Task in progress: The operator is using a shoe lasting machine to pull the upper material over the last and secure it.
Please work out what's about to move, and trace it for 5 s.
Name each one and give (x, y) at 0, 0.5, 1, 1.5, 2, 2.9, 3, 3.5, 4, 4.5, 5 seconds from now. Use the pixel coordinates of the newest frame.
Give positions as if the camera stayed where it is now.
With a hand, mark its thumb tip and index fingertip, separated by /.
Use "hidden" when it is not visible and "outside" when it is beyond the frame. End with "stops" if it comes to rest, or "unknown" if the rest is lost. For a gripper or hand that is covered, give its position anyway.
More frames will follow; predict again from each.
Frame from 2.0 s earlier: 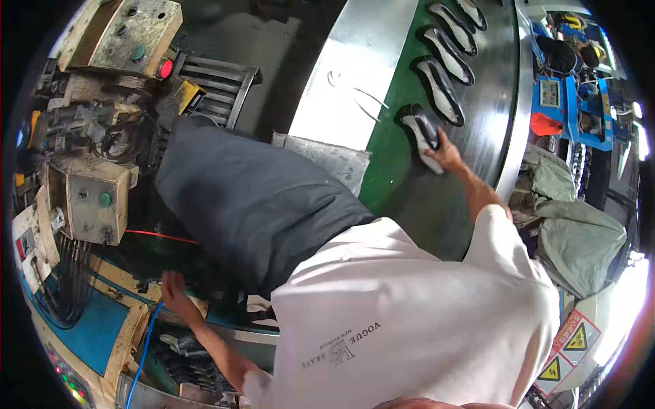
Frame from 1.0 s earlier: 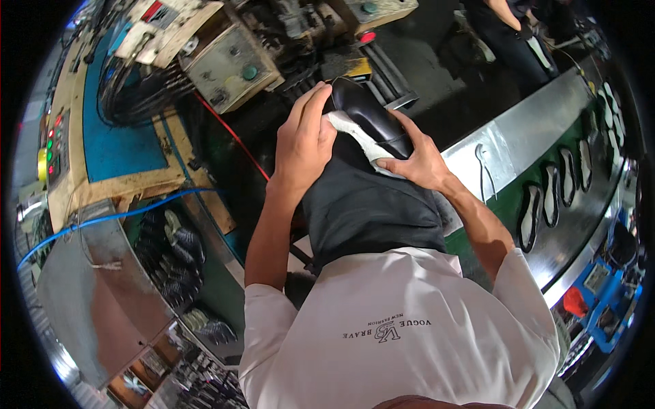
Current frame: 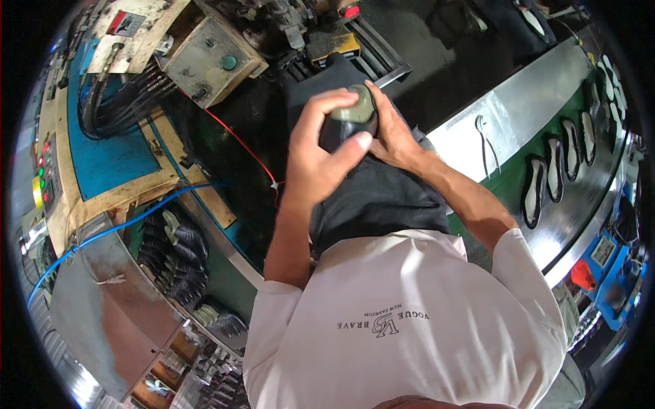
black shoe on last with white insole: (348, 121) (368, 151) (373, 157) (380, 158) (381, 155) (350, 111) (365, 88) outside outside hidden hidden
black shoe on last with white insole: hidden hidden hidden hidden hidden outside outside outside (241, 132) (267, 96) (271, 79)
left hand: (357, 137)/(348, 95) (322, 84)/(361, 85) (339, 88)/(361, 88) (356, 99)/(361, 80) (365, 87)/(378, 86) (303, 75)/(312, 72) (290, 54)/(296, 54) outside (217, 148)/(240, 120) (248, 105)/(264, 89) (249, 87)/(293, 77)
right hand: (359, 139)/(370, 81) (372, 87)/(353, 72) (347, 97)/(343, 88) (362, 90)/(352, 90) (379, 81)/(360, 85) (387, 164)/(355, 139) (389, 148)/(368, 112) outside outside outside unknown

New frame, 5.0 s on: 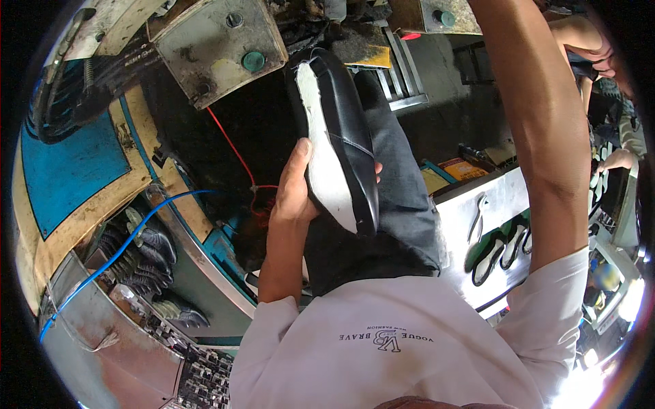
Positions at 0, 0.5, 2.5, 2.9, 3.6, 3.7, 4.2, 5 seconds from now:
black shoe on last with white insole: (334, 141) (252, 213) (182, 309) hidden hidden hidden hidden hidden
black shoe on last with white insole: (488, 259) hidden (481, 258) (478, 256) (489, 263) (490, 260) (427, 262) (421, 247)
left hand: (299, 139)/(351, 135) (238, 211)/(240, 194) (204, 283)/(191, 277) (198, 261)/(201, 261) (503, 239)/(518, 225) (504, 240)/(523, 224) (415, 281)/(432, 244) (418, 242)/(425, 226)

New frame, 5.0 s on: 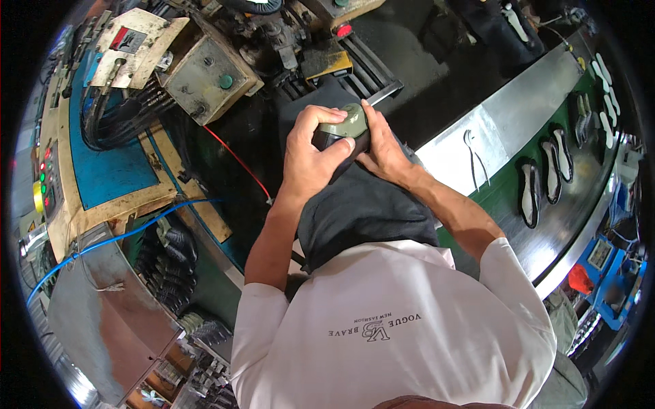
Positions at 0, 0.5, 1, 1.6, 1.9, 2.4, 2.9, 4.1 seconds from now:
black shoe on last with white insole: (341, 135) (360, 157) (363, 167) (369, 175) (374, 174) (377, 176) (378, 172) (351, 136)
left hand: (346, 138)/(340, 118) (345, 120)/(330, 95) (333, 123)/(342, 105) (335, 110)/(358, 112) (338, 110)/(359, 106) (356, 118)/(362, 101) (363, 108)/(373, 108) (310, 99)/(319, 99)
right hand: (355, 153)/(365, 100) (353, 130)/(361, 95) (356, 120)/(346, 98) (347, 117)/(338, 111) (353, 119)/(346, 110) (359, 112)/(346, 110) (374, 107)/(355, 107) (382, 183)/(354, 157)

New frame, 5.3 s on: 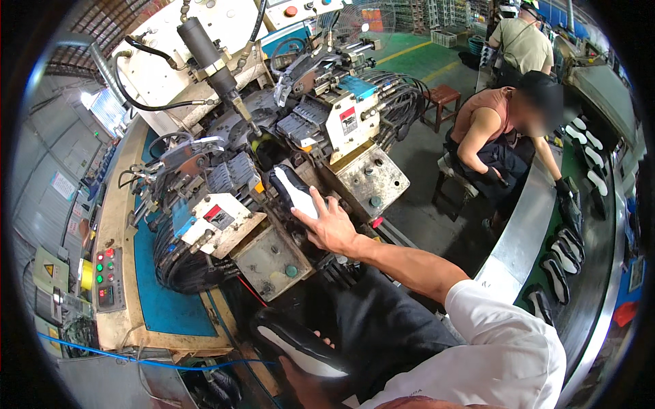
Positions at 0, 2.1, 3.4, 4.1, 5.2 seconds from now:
black shoe on last with white insole: (301, 346) (310, 375) hidden hidden hidden
black shoe on last with white insole: (539, 305) hidden hidden (530, 322) (407, 320)
left hand: (275, 356)/(303, 331) (296, 373)/(295, 375) outside (278, 374)/(276, 367) (410, 353)/(395, 308)

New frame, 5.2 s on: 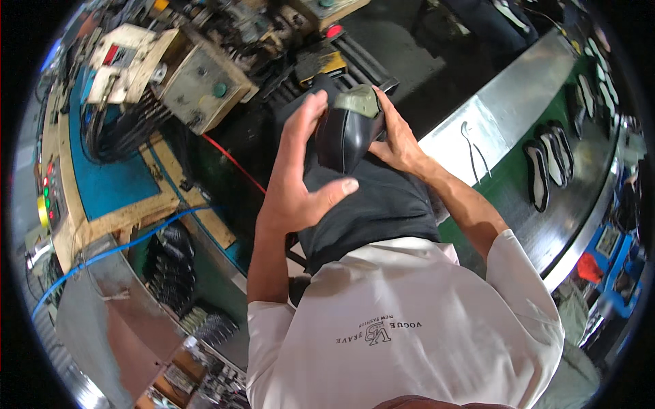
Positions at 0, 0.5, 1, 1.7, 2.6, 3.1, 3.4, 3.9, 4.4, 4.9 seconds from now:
black shoe on last with white insole: hidden hidden hidden hidden hidden hidden hidden hidden (214, 1) (192, 26)
black shoe on last with white insole: (349, 129) (334, 148) (335, 136) (352, 166) (368, 169) (369, 166) (370, 169) (360, 159) (346, 88) outside
left hand: (348, 180)/(316, 97) (346, 162)/(330, 125) (350, 153)/(338, 122) (301, 103)/(333, 99) (340, 104)/(356, 95) (348, 102)/(361, 105) (346, 104)/(360, 105) (334, 104)/(341, 100) (220, 60)/(226, 56) (176, 29)/(196, 17)
right hand: (364, 144)/(374, 87) (349, 157)/(350, 106) (348, 156)/(355, 103) (330, 99)/(309, 104) (348, 106)/(340, 106) (359, 111)/(344, 102) (359, 115)/(345, 106) (352, 175)/(355, 123) (376, 146)/(352, 114) (250, 9)/outside

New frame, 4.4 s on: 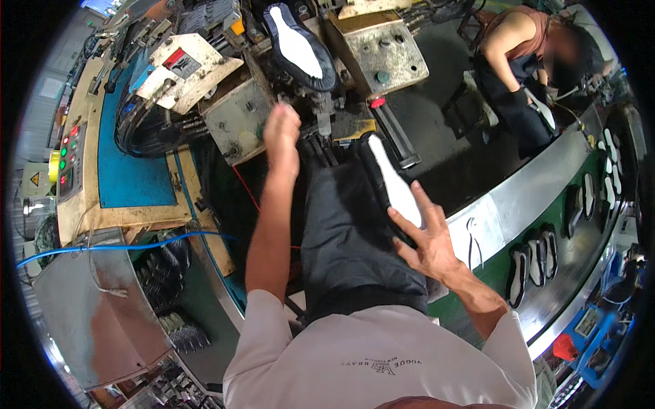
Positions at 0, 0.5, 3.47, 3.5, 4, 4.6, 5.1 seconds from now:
black shoe on last with white insole: (298, 47) (277, 73) (197, 310) stops
black shoe on last with white insole: (391, 187) (321, 34) hidden hidden hidden hidden hidden
black shoe on last with white insole: (517, 276) (517, 276) (517, 276) (517, 276) (517, 276) (517, 276) (490, 296)
left hand: (286, 111)/(291, 106) (262, 69)/(279, 60) (217, 322)/(203, 305) (220, 320)/(205, 303) (246, 263)/(245, 261) (371, 215)/(374, 207) (369, 212)/(371, 206)
right hand: (399, 241)/(391, 213) (336, 83)/(314, 48) (427, 164)/(421, 156) (441, 165)/(436, 157) (498, 238)/(501, 236) (512, 295)/(521, 292) (501, 283)/(515, 282)

